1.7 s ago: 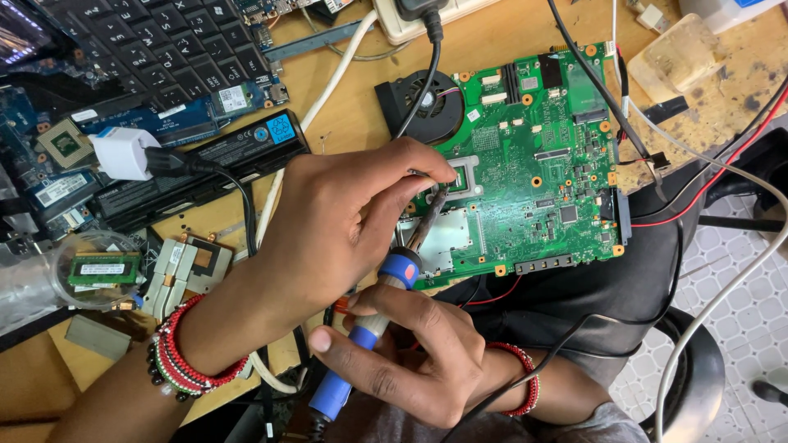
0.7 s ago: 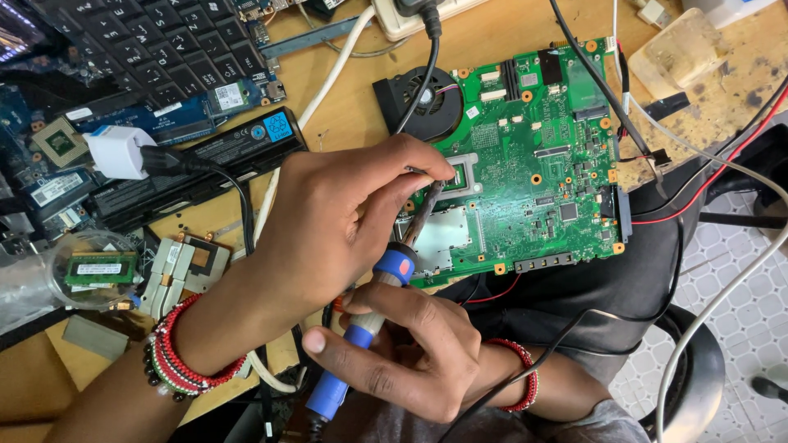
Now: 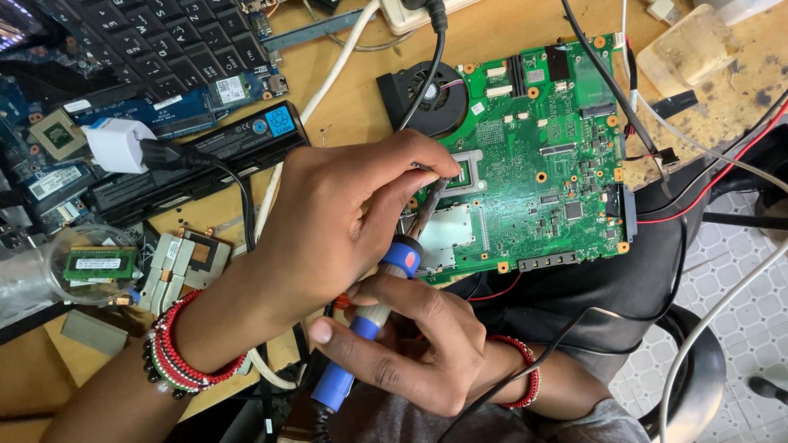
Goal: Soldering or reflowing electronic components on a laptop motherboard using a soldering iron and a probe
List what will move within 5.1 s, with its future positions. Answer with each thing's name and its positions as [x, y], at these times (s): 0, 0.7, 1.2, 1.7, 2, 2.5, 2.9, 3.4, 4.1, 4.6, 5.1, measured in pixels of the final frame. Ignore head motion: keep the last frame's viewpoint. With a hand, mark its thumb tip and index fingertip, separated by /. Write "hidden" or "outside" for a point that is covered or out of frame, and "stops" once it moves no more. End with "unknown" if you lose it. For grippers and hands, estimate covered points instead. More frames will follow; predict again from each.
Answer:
right hand: [338, 339]/[324, 330] [345, 333]/[326, 324] [349, 332]/[329, 324] [346, 334]/[330, 323] [345, 337]/[329, 326] [348, 330]/[328, 321] [351, 327]/[331, 317] [347, 332]/[331, 319] stops

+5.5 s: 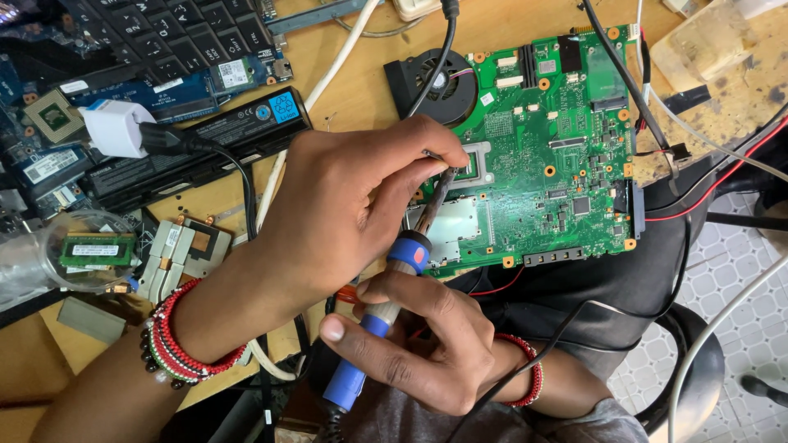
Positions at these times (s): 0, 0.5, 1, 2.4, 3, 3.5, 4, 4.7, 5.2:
blue and grey soldering iron: [409, 253] [410, 251] [413, 252] [401, 286] [404, 283] [410, 272] [411, 270] [549, 325] [564, 269]
right hand: [352, 330]/[336, 323] [353, 325]/[337, 319] [353, 327]/[339, 320] [351, 378]/[328, 365] [355, 386]/[326, 363] [362, 365]/[333, 345] [362, 358]/[335, 341] [551, 385]/[573, 403] [578, 324]/[620, 342]

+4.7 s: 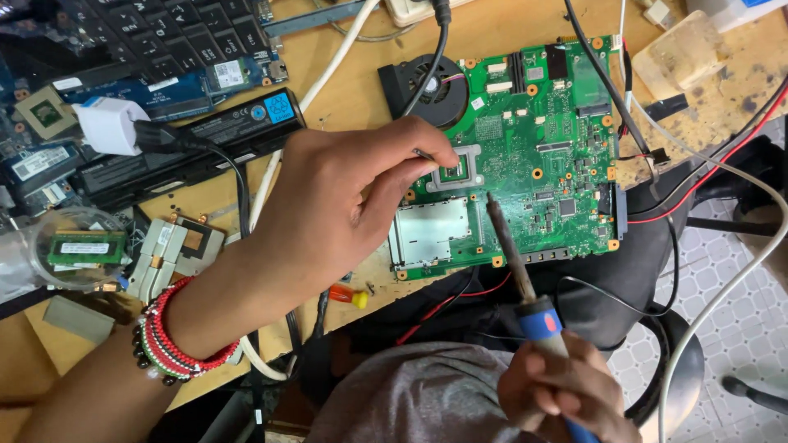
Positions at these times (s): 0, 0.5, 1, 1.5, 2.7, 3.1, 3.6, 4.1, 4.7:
blue and grey soldering iron: [539, 322] [554, 267] [542, 265] [542, 264] [564, 280] [554, 270] [551, 263] [548, 256] [552, 256]
right hand: [542, 381]/[562, 398] [568, 320]/[607, 337] [565, 319]/[606, 330] [568, 311]/[607, 331] [597, 325]/[643, 338] [597, 320]/[624, 316] [592, 314]/[624, 306] [584, 304]/[617, 300] [587, 308]/[619, 302]

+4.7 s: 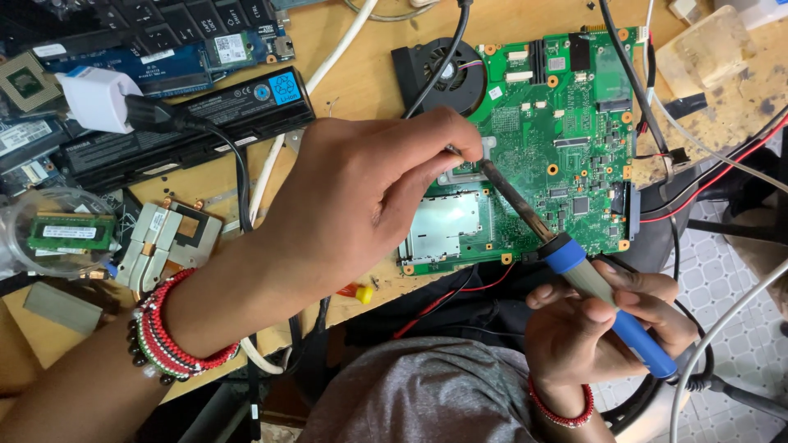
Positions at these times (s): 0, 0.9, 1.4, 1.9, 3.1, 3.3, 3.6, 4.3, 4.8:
blue and grey soldering iron: [565, 256] [564, 265] [558, 266] [512, 295] [596, 170] [601, 160] stops
thin metal probe: [454, 150] [460, 158] [458, 156] hidden [404, 130] [417, 140] [419, 142] stops
left hand: [459, 155]/[471, 159] [456, 159]/[470, 166] [456, 158]/[466, 163] [447, 151]/[455, 161] [406, 137]/[417, 156] [418, 144]/[428, 164] [419, 144]/[426, 163] [421, 142]/[423, 165] [428, 143]/[429, 158]
right hand: [602, 311]/[631, 306] [603, 325]/[627, 316] [595, 325]/[621, 313] [541, 352]/[520, 334] [686, 185]/[721, 163] [688, 178]/[728, 142] [684, 171]/[727, 139] [689, 165]/[691, 139] [690, 163]/[694, 134]

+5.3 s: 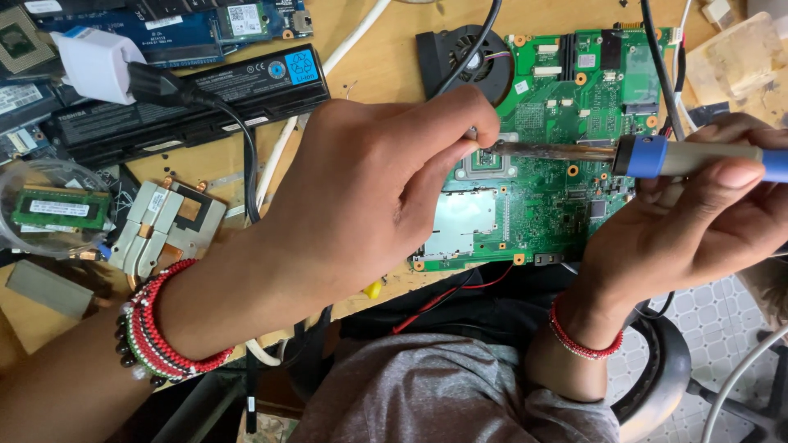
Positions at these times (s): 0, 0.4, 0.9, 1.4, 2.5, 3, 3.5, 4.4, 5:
blue and grey soldering iron: [645, 156] [646, 157] [645, 158] [644, 159] [643, 162] [637, 168] [634, 171] [630, 179] [625, 181]
right hand: [747, 167]/[745, 144] [748, 167]/[742, 144] [745, 175]/[762, 146] [750, 178]/[760, 144] [751, 188]/[756, 138] [742, 203]/[732, 174] [739, 210]/[728, 177] [736, 224]/[728, 207] [728, 225]/[724, 205]

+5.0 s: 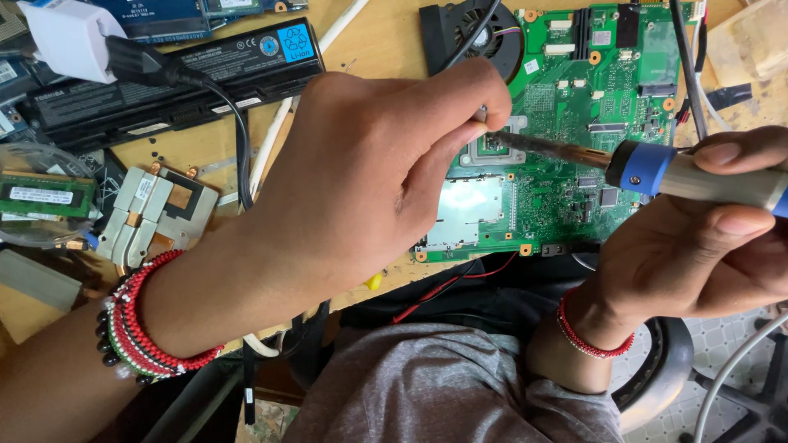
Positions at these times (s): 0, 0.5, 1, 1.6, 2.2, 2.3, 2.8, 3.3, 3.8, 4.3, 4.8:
blue and grey soldering iron: [645, 169] [647, 171] [646, 171] [641, 175] [640, 176] [637, 175] [650, 180] [642, 179] [644, 183] [637, 184] [646, 186]
right hand: [760, 217]/[753, 195] [765, 222]/[750, 219] [762, 222]/[745, 214] [757, 225]/[735, 207] [756, 231]/[726, 214] [749, 225]/[727, 210] [759, 234]/[724, 225] [758, 230]/[724, 216] [757, 240]/[714, 226] [755, 244]/[716, 228] [753, 247]/[713, 229]

